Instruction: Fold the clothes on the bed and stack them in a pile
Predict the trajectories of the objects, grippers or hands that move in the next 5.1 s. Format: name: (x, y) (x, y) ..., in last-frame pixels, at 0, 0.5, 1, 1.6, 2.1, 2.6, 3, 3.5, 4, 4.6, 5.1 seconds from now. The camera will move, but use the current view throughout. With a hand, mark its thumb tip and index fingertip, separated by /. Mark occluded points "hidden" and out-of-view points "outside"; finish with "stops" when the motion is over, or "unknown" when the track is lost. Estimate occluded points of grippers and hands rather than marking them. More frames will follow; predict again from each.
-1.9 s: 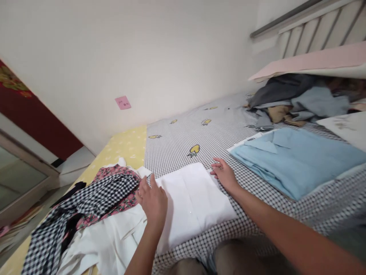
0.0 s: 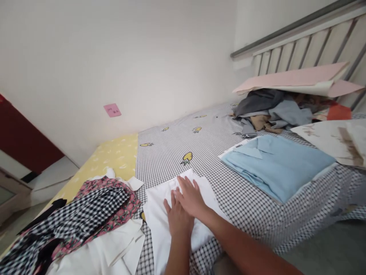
right hand: (180, 190)/(179, 178) (188, 187)/(187, 176) (233, 220)/(223, 205) (186, 195)/(185, 186) (185, 194)/(183, 185) (185, 193)/(183, 184) (185, 193)/(184, 182) (185, 192)/(184, 182) (233, 204)/(226, 205) (225, 219)/(232, 225) (220, 216)/(211, 203)

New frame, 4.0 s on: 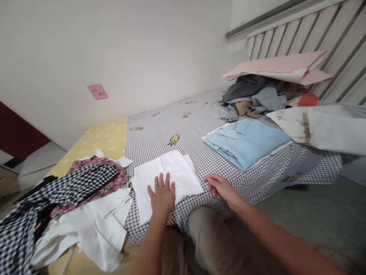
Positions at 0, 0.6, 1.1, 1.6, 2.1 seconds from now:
right hand: (206, 174)/(201, 175) (198, 184)/(203, 188) (192, 180)/(186, 172) (175, 177)/(173, 171) (175, 179)/(173, 171)

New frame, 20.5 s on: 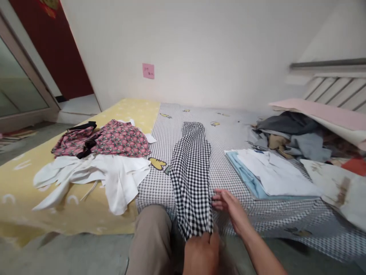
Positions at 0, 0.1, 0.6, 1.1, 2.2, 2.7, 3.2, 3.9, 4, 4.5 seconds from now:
black-and-white checkered pants: (192, 176) (192, 174) (194, 176) (196, 183) (188, 183) (190, 180) (191, 172) stops
left hand: (207, 244)/(212, 244) (209, 242)/(213, 241) (173, 226)/(185, 235) (189, 213)/(188, 210) unknown
right hand: (219, 190)/(215, 191) (213, 197)/(207, 202) (206, 209)/(202, 209) (205, 211)/(200, 203) (211, 230)/(207, 212) (212, 248)/(206, 220) (221, 167)/(218, 159) (213, 161)/(212, 153) (213, 161)/(213, 153) (210, 158)/(211, 160)

